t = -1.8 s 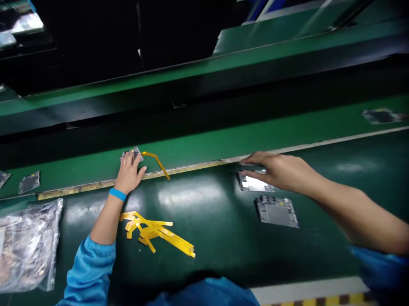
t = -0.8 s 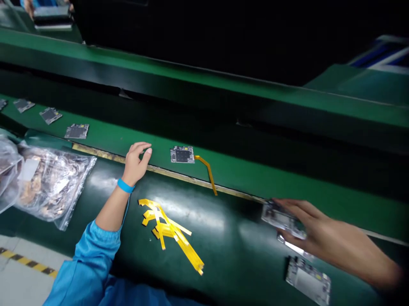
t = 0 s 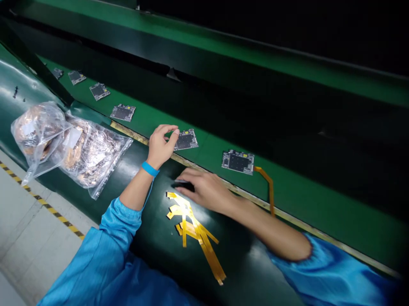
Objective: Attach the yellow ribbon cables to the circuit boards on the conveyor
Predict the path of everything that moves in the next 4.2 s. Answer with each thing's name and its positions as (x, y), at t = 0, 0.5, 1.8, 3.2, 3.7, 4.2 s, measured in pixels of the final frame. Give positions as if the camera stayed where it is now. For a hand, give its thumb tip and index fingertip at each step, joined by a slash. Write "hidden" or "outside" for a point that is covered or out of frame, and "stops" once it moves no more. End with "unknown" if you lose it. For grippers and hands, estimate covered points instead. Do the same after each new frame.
dark circuit board: (185, 139) (193, 141) (208, 143) (224, 147) (232, 150) (242, 155)
yellow ribbon cable: hidden (196, 223) (236, 168) (249, 173) (255, 180) (258, 190)
metal tweezers: (182, 182) (173, 193) (217, 146) (226, 148) (232, 150) (237, 157)
left hand: (176, 129)/(178, 130) (188, 146)/(188, 132) (192, 145)/(195, 147) (206, 168)/(212, 154) (214, 172)/(218, 156) (222, 172)/(226, 160)
right hand: (177, 187)/(174, 182) (173, 195)/(170, 194) (211, 147)/(209, 152) (222, 150)/(216, 152) (230, 151)/(225, 151) (234, 157)/(228, 156)

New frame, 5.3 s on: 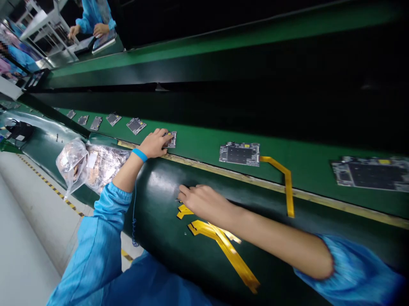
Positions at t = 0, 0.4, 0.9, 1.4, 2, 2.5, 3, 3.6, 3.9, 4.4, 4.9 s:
dark circuit board: (168, 139) (172, 140) (171, 141) (171, 141) (171, 141) (176, 135) (181, 140) (182, 139) (182, 140) (185, 141) (185, 143)
yellow ribbon cable: hidden hidden (190, 206) (188, 209) (185, 182) (207, 156) (200, 153) (205, 154) (206, 155) (213, 162) (209, 155)
metal tweezers: hidden hidden hidden (180, 191) (193, 170) (206, 137) (202, 138) (205, 138) (205, 139) (212, 143) (187, 177)
left hand: (162, 149)/(172, 136) (166, 147)/(175, 136) (171, 164)/(174, 159) (169, 181)/(172, 176) (181, 173)/(180, 178) (185, 142)/(184, 141) (179, 149)/(183, 145) (188, 159)/(191, 146) (191, 161)/(194, 145) (199, 162)/(201, 147) (178, 145)/(188, 138)
right hand: (190, 197)/(186, 202) (196, 192)/(192, 195) (193, 198)/(183, 197) (185, 193)/(185, 194) (181, 171)/(186, 177) (197, 140)/(200, 145) (195, 141)/(194, 142) (199, 140)/(198, 143) (200, 141)/(200, 143) (203, 142)/(204, 143) (182, 179)/(180, 178)

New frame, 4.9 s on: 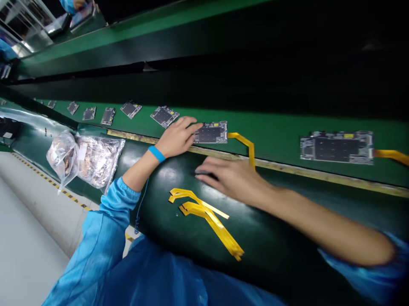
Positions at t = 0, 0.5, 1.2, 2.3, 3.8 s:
dark circuit board: (164, 116) (169, 117) (166, 120) (178, 122) (210, 124)
yellow ribbon cable: (203, 203) (187, 201) (193, 146) (193, 140) (229, 145)
metal tweezers: (203, 173) (182, 197) (205, 137) (200, 123) (236, 125)
left hand: (190, 135)/(201, 126) (162, 133)/(172, 117) (183, 132)/(178, 138) (173, 126)/(175, 129) (198, 132)/(201, 133)
right hand: (198, 175)/(194, 173) (193, 195)/(187, 199) (186, 140)/(191, 143) (191, 127)/(193, 131) (223, 133)/(223, 135)

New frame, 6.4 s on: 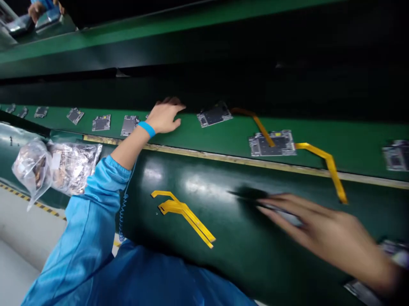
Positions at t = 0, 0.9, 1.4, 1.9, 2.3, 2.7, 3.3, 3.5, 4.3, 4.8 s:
dark circuit board: hidden (158, 130) (166, 128) (175, 126) (180, 128) (180, 128) (182, 128) (184, 129) (189, 130) (195, 134)
dark circuit board: (130, 126) (130, 126) (130, 126) (130, 126) (130, 126) (130, 126) (130, 126) (130, 126) (130, 126) (169, 129)
yellow ribbon cable: hidden (156, 202) (192, 149) (205, 139) (207, 141) (208, 142) (211, 144) (212, 146) (223, 154) (289, 142)
metal tweezers: (272, 207) (149, 194) (200, 136) (195, 123) (194, 126) (197, 127) (200, 128) (202, 130) (215, 132) (218, 154)
left hand: (176, 121)/(185, 109) (157, 134)/(161, 128) (168, 131)/(169, 130) (171, 132)/(172, 134) (171, 142)/(175, 137) (177, 150)/(178, 138) (187, 155)/(187, 137) (190, 155)/(192, 138) (194, 148)/(201, 137) (166, 135)/(171, 119)
right hand: (245, 208)/(236, 205) (154, 190)/(151, 193) (185, 139)/(187, 143) (186, 129)/(186, 132) (187, 131)/(186, 133) (191, 131)/(190, 134) (193, 131)/(193, 134) (196, 133)/(195, 135) (208, 133)/(208, 137) (205, 157)/(202, 151)

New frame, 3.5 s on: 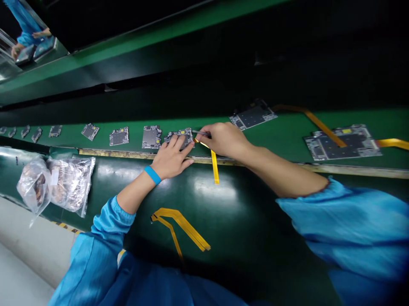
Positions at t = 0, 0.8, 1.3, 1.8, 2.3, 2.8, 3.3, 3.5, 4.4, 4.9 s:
dark circuit board: (180, 139) (191, 139) (278, 146) stops
dark circuit board: (151, 137) (151, 137) (163, 137) (164, 143) (169, 142) (179, 144) (189, 144) (192, 143) (201, 139) (208, 138)
yellow ribbon cable: (213, 153) (227, 160) (298, 149) stops
yellow ribbon cable: hidden hidden hidden (194, 240) (187, 226) (219, 160) (223, 153) (221, 152) (231, 154) (241, 156)
metal tweezers: (203, 133) (217, 135) (222, 159) (161, 218) (168, 209) (221, 142) (217, 134) (216, 134) (224, 135) (229, 136)
left hand: (193, 161)/(193, 143) (196, 153)/(202, 141) (166, 143)/(169, 126) (172, 135)/(159, 131) (174, 150)/(175, 134) (179, 146)/(188, 143) (186, 147)/(194, 143) (188, 147)/(190, 144) (196, 155)/(202, 145) (208, 160)/(217, 145)
right hand: (197, 137)/(196, 139) (209, 137)/(210, 140) (208, 163)/(205, 156) (168, 215)/(166, 218) (164, 209)/(164, 213) (202, 145)/(209, 152) (202, 140)/(207, 142) (205, 139)/(207, 143) (213, 139)/(216, 141) (220, 140)/(221, 140)

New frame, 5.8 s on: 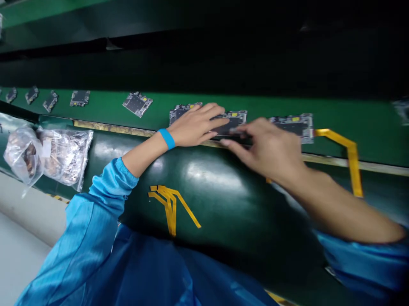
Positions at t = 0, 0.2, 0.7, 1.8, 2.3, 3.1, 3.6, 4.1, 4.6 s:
dark circuit board: (183, 114) (192, 116) (199, 114) (212, 120) (223, 115) (234, 115) (240, 115) (248, 116) (257, 116)
yellow ribbon cable: hidden (172, 201) (169, 202) (243, 138) (247, 139) (255, 142) (256, 143) (267, 149) (274, 153)
metal tweezers: (233, 139) (178, 179) (168, 189) (248, 116) (248, 115) (260, 115) (259, 117) (264, 118) (278, 124)
left hand: (213, 132)/(226, 123) (193, 125)/(200, 112) (192, 129)/(201, 109) (196, 126)/(217, 123) (201, 126)/(216, 118) (211, 123)/(218, 121) (216, 133)/(233, 122) (226, 139)/(245, 125) (237, 141)/(254, 127)
right hand: (221, 141)/(223, 138) (175, 180)/(173, 179) (163, 189)/(163, 191) (224, 120)/(231, 123) (230, 118)/(232, 122) (243, 117)/(243, 122) (245, 118)/(243, 122) (262, 115)/(255, 123) (265, 123)/(260, 126)

